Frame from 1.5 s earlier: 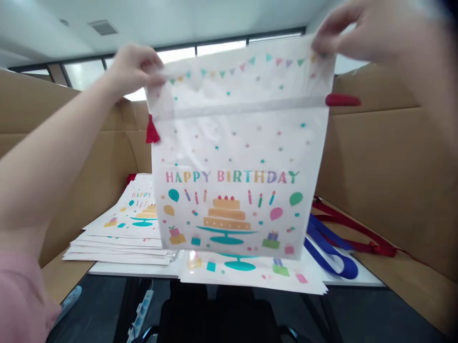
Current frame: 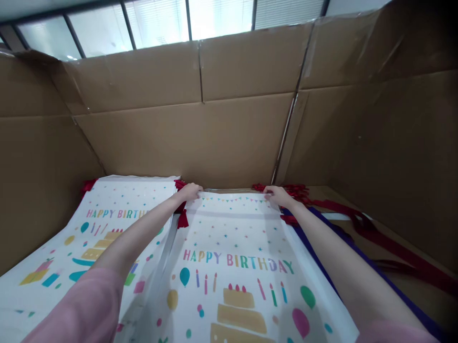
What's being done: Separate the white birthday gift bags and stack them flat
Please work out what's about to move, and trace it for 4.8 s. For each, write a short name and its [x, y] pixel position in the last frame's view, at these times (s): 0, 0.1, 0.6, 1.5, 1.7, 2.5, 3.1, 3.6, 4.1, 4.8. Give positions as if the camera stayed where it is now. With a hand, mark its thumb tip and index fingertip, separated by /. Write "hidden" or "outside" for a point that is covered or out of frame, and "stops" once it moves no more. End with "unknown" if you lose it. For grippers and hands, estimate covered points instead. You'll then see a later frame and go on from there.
white birthday gift bag: [236, 259] [237, 255] [222, 259] stops
white birthday gift bag: [118, 217] [118, 217] [118, 217] [126, 237] [121, 246] [122, 248] [123, 247] [121, 247] [116, 253] [28, 235]
left hand: [197, 196]/[202, 194] [197, 197]/[203, 193] [138, 206]/[140, 194] [116, 260]/[123, 238] [111, 273]/[120, 247] [113, 206]/[118, 192] [120, 190]/[121, 191] [118, 194]/[120, 188] [88, 191]/[87, 190] outside
right hand: [268, 196]/[264, 195] [267, 197]/[261, 194] [240, 230]/[239, 209] [188, 195]/[192, 185] [163, 186]/[166, 178] [151, 183]/[151, 181] [149, 182]/[148, 183] [146, 182]/[145, 183] [158, 191]/[162, 189] [87, 115]/[105, 108]

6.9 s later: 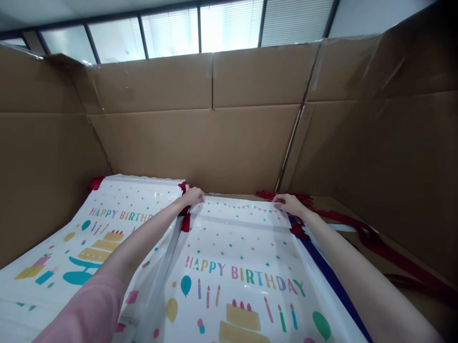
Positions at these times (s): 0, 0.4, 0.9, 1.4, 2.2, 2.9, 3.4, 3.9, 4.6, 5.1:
white birthday gift bag: [240, 272] [239, 271] [218, 280] stops
white birthday gift bag: [123, 216] [123, 216] [123, 216] [121, 243] [126, 246] [123, 246] [122, 244] [126, 247] [116, 251] [104, 257]
left hand: [202, 199]/[202, 201] [185, 205]/[191, 197] [101, 273]/[110, 250] [85, 296]/[99, 275] [92, 287]/[111, 263] [93, 287]/[112, 263] [94, 287]/[111, 263] [108, 209]/[115, 192] [86, 195]/[85, 194] [42, 190]/[42, 187]
right hand: [277, 205]/[274, 204] [256, 215]/[253, 211] [200, 229]/[199, 224] [166, 218]/[167, 211] [163, 186]/[165, 185] [160, 184]/[158, 186] [151, 197]/[150, 199] [151, 201]/[147, 204] [150, 191]/[151, 189] [142, 184]/[144, 181]

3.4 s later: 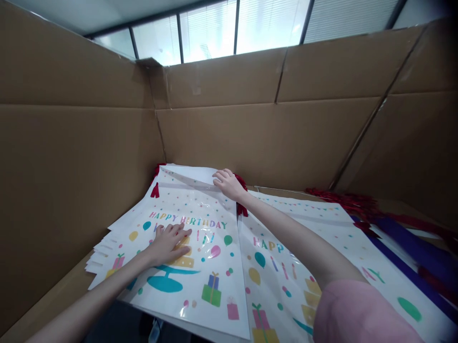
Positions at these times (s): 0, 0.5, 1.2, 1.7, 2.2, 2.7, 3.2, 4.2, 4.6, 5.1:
white birthday gift bag: [188, 222] [190, 226] [184, 227] [184, 230] [238, 240] [375, 265] [324, 276] [296, 258] stops
white birthday gift bag: hidden hidden hidden hidden hidden [184, 197] [184, 197] [184, 197] [184, 197] [188, 221]
left hand: [188, 250]/[191, 235] [181, 192]/[186, 178] [163, 178]/[160, 177] [143, 171]/[141, 168] unknown
right hand: [219, 184]/[216, 186] [220, 187]/[215, 190] [223, 179]/[223, 177] [228, 170]/[228, 168] unknown

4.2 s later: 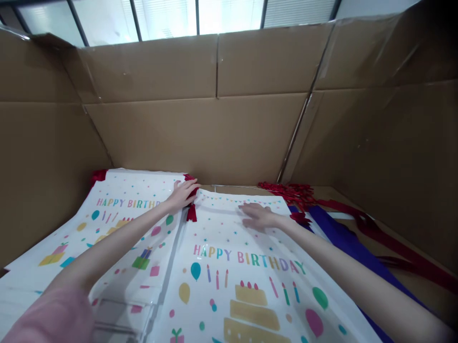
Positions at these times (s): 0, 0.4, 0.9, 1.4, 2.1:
white birthday gift bag: [131, 205] [131, 205] [132, 234] stops
left hand: [195, 196]/[199, 186] [126, 243]/[133, 224] [105, 289]/[121, 259] [108, 274]/[113, 267] [125, 250]/[118, 253]
right hand: [245, 220]/[241, 206] [232, 226]/[228, 208] [174, 181]/[175, 177] [168, 179]/[169, 172] [164, 178]/[162, 182]

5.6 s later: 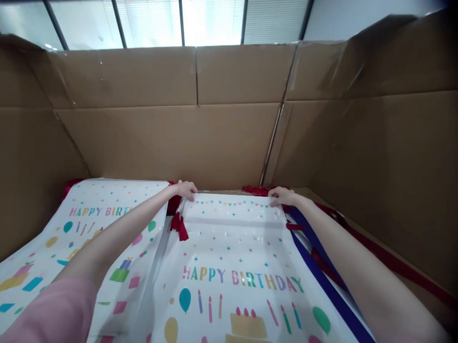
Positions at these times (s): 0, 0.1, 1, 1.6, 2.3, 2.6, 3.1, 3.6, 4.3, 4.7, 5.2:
white birthday gift bag: [238, 276] [235, 274] [225, 264] stops
white birthday gift bag: [106, 215] [106, 215] [106, 215] [99, 242] [102, 260] [108, 258] [114, 257] [103, 256] [91, 261] stops
left hand: [193, 200]/[193, 199] [192, 198]/[193, 197] [165, 205]/[172, 197] [79, 310]/[104, 276] [64, 326]/[79, 316] [108, 216]/[118, 205] [124, 194]/[127, 191] [87, 186]/[84, 190] [44, 196]/[57, 199] [48, 198]/[63, 200] [55, 198]/[64, 203]

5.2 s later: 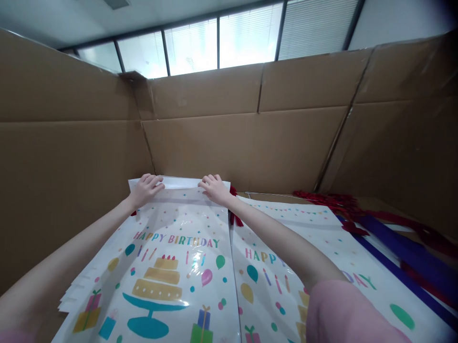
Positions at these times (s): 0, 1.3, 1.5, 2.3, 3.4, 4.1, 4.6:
white birthday gift bag: [176, 240] [164, 218] [172, 224] [363, 287] [295, 274] [290, 265] [290, 265]
white birthday gift bag: hidden hidden hidden [173, 206] [173, 206] [173, 206] [177, 234]
left hand: [160, 185]/[162, 189] [82, 109]/[73, 118] [63, 94]/[67, 103] [261, 117]/[243, 117] [254, 198]/[250, 198] [200, 226]/[201, 212] [181, 283]/[190, 261]
right hand: [206, 190]/[201, 186] [235, 112]/[235, 103] [265, 77]/[263, 67] outside unknown

